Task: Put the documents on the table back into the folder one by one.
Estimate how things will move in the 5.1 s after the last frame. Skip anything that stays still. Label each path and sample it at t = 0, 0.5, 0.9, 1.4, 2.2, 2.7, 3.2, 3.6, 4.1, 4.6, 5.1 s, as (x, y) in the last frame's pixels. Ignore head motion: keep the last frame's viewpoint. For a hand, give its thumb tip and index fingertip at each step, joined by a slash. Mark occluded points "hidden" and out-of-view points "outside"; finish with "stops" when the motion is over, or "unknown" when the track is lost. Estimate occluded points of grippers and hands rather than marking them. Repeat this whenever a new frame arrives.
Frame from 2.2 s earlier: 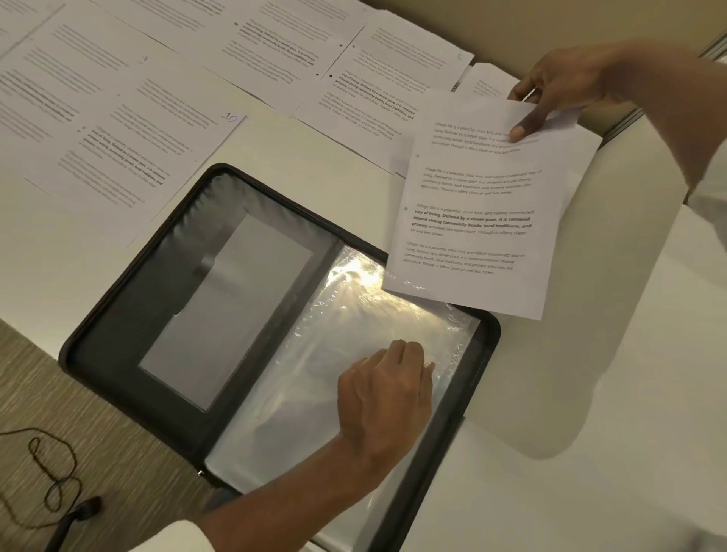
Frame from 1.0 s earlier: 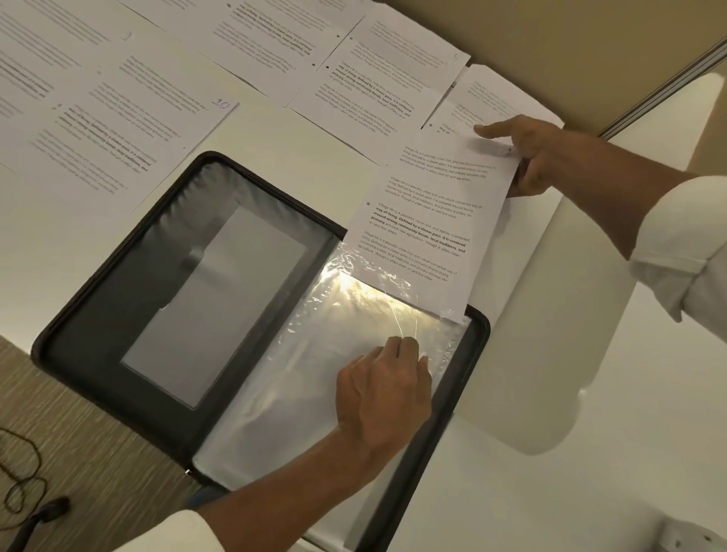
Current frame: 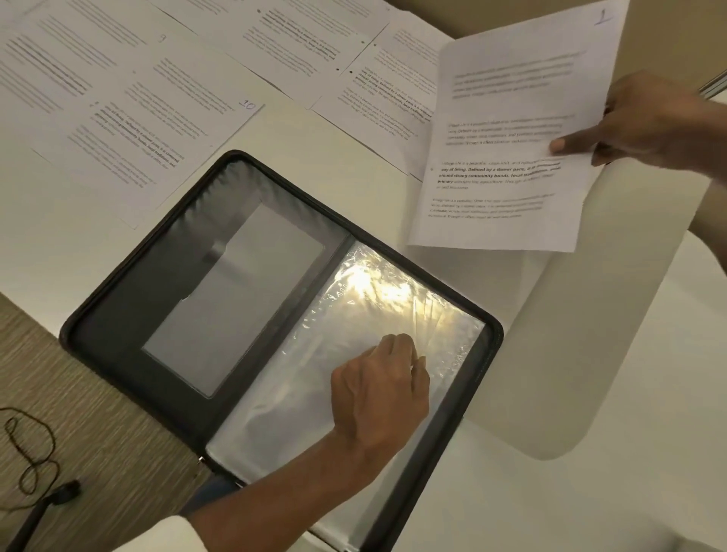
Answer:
printed sheet numbered 1: (511, 142) (470, 187) (434, 222) (460, 184) (444, 212) (443, 229) (442, 237) (436, 238) (438, 236) (441, 236) (426, 257)
left hand: (419, 361)/(402, 367) (428, 371)/(409, 364) (435, 364)/(419, 361) (436, 368)/(431, 364) (438, 376)/(433, 367) (436, 376)/(431, 366) (460, 355)/(427, 316) (465, 384)/(425, 307) (471, 390)/(434, 305) (473, 395)/(442, 311) (475, 395)/(450, 314)
right hand: (552, 148)/(550, 123) (508, 186)/(503, 166) (469, 224)/(468, 210) (485, 208)/(494, 189) (450, 236)/(460, 228) (474, 277)/(473, 265) (474, 296)/(476, 283) (471, 238)/(497, 240) (505, 231)/(513, 211) (493, 205)/(489, 190) (478, 222)/(466, 208)

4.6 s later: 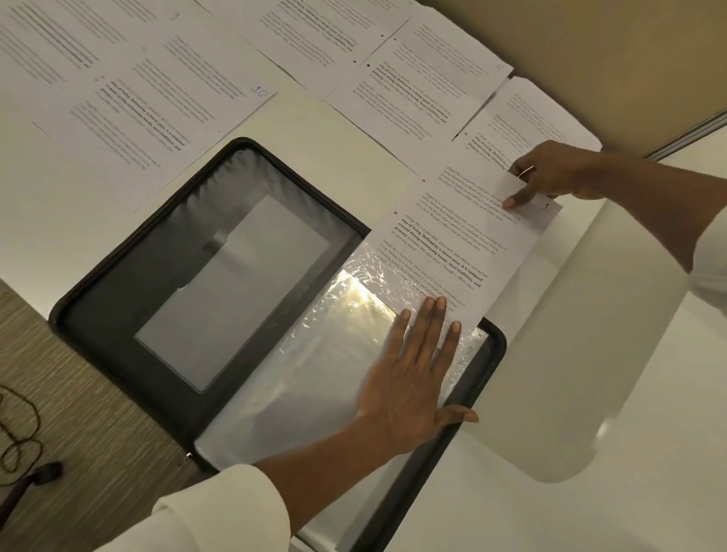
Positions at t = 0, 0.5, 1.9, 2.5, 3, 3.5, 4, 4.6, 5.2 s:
printed sheet numbered 1: (451, 241) (434, 262) (388, 315) (390, 312) (381, 326) (371, 346) (365, 356) (350, 383) (339, 402)
left hand: (475, 407)/(448, 319) (476, 407)/(456, 322) (437, 395)/(403, 321) (435, 399)/(398, 323) (432, 399)/(395, 325) (425, 400)/(389, 326) (417, 403)/(386, 329) (420, 404)/(387, 330) (423, 406)/(389, 331)
right hand: (507, 213)/(504, 197) (490, 229)/(479, 215) (424, 263)/(413, 252) (418, 237)/(418, 223) (409, 251)/(409, 243) (394, 266)/(405, 247) (385, 281)/(396, 249) (381, 292)/(392, 268) (382, 295)/(388, 284)

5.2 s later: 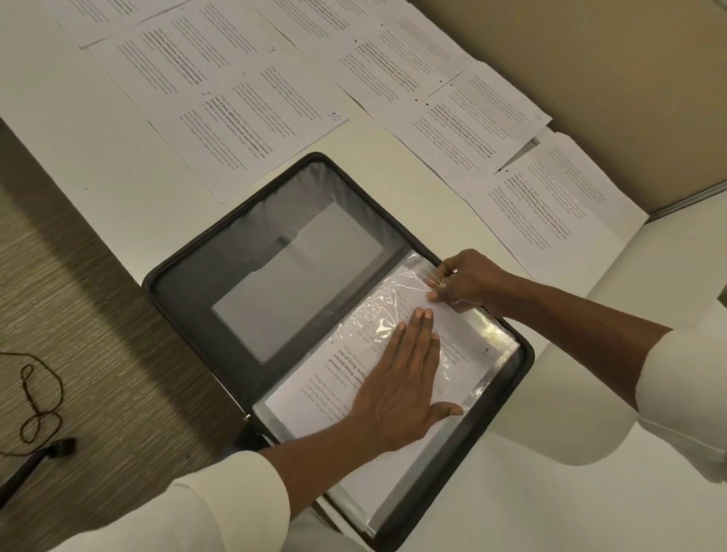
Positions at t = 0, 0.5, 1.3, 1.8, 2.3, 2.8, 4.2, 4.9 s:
printed sheet numbered 1: (379, 389) (381, 398) (420, 397) (240, 239) (129, 134) (141, 63) stops
clear plastic sleeve: (384, 381) (384, 381) (316, 304) (284, 275) (265, 262) (262, 253) stops
left hand: (458, 400)/(430, 330) (468, 420)/(429, 338) (319, 287)/(310, 287) (263, 237)/(236, 220) (248, 229)/(215, 228) (214, 176)/(187, 183) outside outside
right hand: (427, 298)/(432, 289) (457, 323)/(475, 321) (515, 264)/(484, 282) (319, 338)/(334, 318) (307, 302)/(316, 293) (296, 230)/(294, 225) outside outside

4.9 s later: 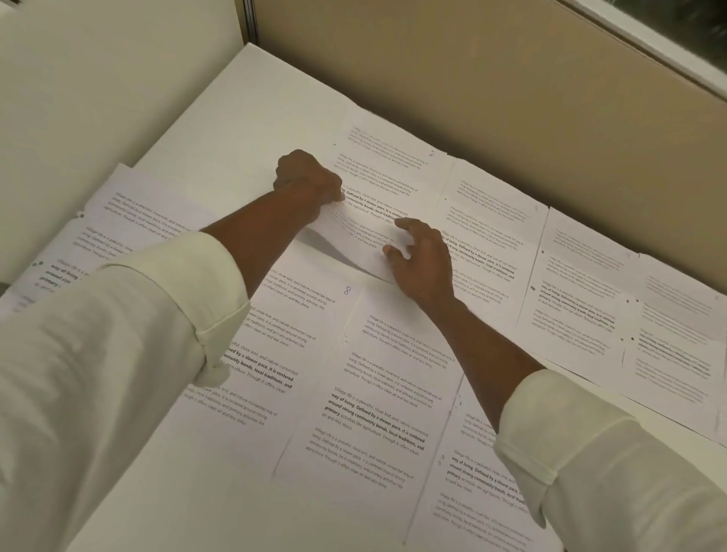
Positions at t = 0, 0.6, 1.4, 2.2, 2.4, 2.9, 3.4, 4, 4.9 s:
printed sheet numbered 2: (377, 196) (356, 205) outside outside outside outside outside outside outside
left hand: (341, 196)/(321, 185) (314, 245)/(303, 224) (534, 548)/(527, 517) outside outside outside outside outside outside
right hand: (386, 248)/(398, 224) (394, 259)/(412, 243) outside outside outside outside outside outside outside

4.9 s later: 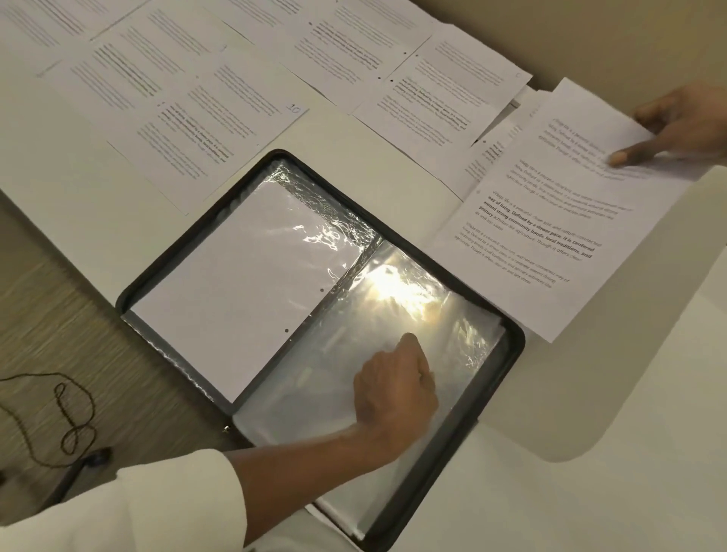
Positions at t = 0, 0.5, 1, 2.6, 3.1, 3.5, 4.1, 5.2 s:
printed sheet numbered 2: (557, 211) (569, 210) (573, 214) (493, 211) (473, 223) (475, 226) (470, 232) (464, 224)
left hand: (430, 363)/(420, 367) (443, 356)/(405, 320) (435, 342)/(422, 361) (438, 353)/(437, 352) (484, 340)/(436, 335) (444, 341)/(404, 279) (471, 374)/(441, 293) (421, 260)/(404, 237)
right hand: (620, 171)/(624, 154) (617, 159)/(619, 147) (596, 173)/(596, 161) (510, 164)/(507, 150) (501, 162)/(501, 155) (504, 171)/(514, 169) (518, 234)/(527, 229) (507, 255)/(512, 252)

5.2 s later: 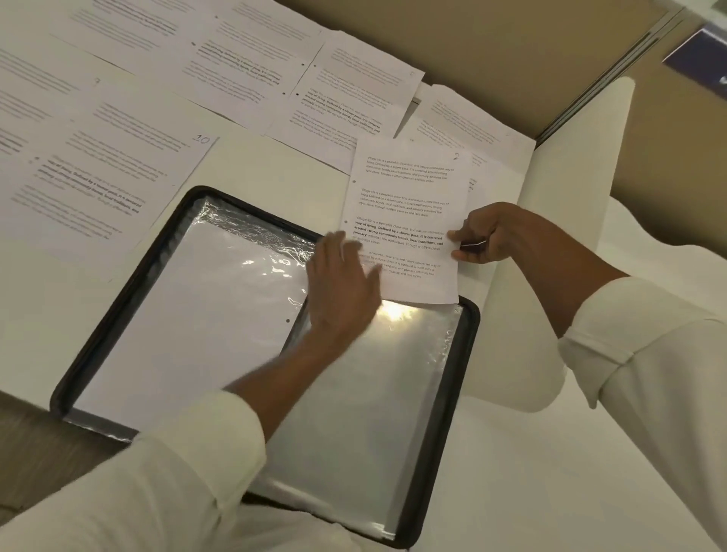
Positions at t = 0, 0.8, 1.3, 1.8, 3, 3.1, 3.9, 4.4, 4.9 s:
printed sheet numbered 2: (403, 222) (407, 214) (409, 207) (413, 204) (394, 287) (392, 292) (382, 311) (385, 316) (379, 334)
left hand: (375, 267)/(354, 249) (359, 210)/(341, 206) (355, 210)/(348, 201) (356, 204)/(351, 193) (357, 246)/(348, 232) (353, 252)/(342, 240) (354, 256)/(350, 230) (335, 338)/(311, 289) (338, 425)/(301, 357)
right hand: (447, 242)/(450, 238) (450, 235)/(456, 232) (441, 275)/(454, 259) (442, 288)/(453, 269) (456, 255)/(478, 255) (453, 256)/(474, 254) (438, 241)/(456, 233) (401, 259)/(409, 243) (369, 272)/(376, 255)

